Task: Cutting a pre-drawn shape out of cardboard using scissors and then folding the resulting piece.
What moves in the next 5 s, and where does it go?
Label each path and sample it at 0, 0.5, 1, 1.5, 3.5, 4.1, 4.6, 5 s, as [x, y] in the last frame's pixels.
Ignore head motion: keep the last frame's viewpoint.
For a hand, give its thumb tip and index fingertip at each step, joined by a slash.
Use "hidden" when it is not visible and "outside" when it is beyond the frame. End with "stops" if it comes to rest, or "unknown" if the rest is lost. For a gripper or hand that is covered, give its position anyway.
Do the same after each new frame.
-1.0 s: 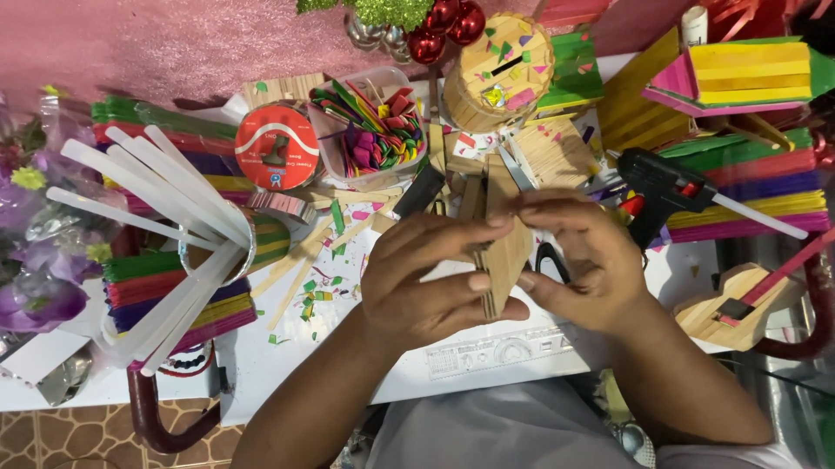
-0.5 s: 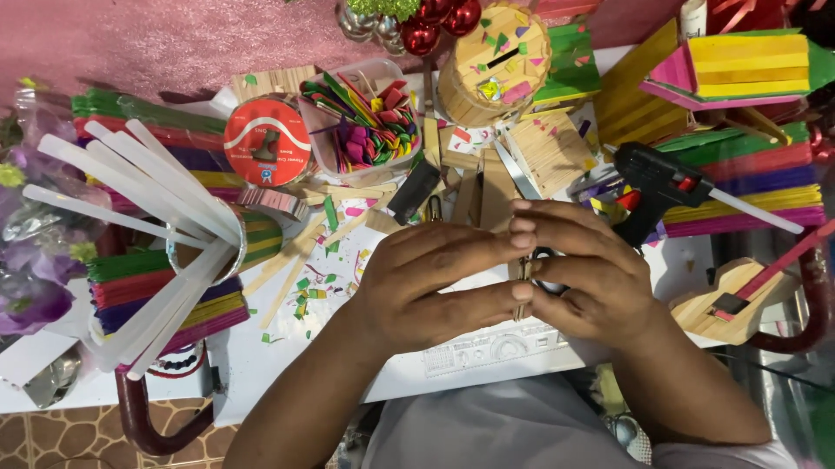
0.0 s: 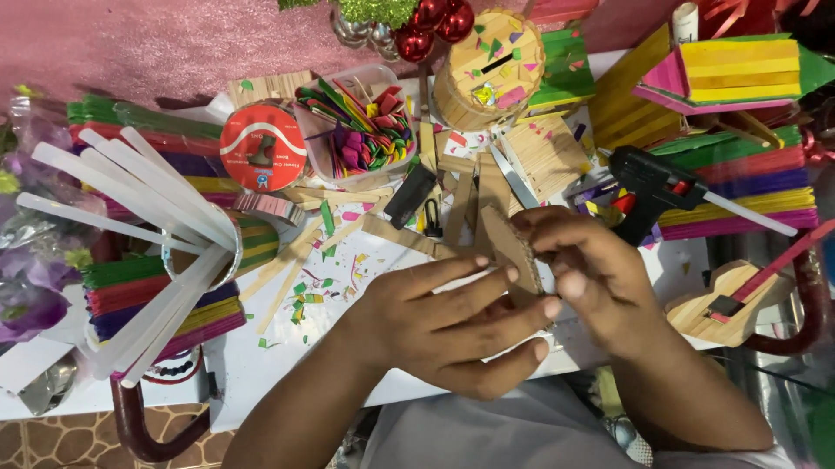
brown cardboard cutout: [511, 254] [529, 248] [499, 258] [499, 252] [479, 268] stops
left hand: [538, 353]/[537, 351] [521, 313]/[509, 268] [497, 263]/[479, 253] [488, 249]/[476, 225] outside unknown
right hand: [568, 279]/[536, 251] [537, 294]/[551, 244] [500, 298]/[508, 257] [497, 287]/[506, 250] [519, 274]/[515, 230] unknown

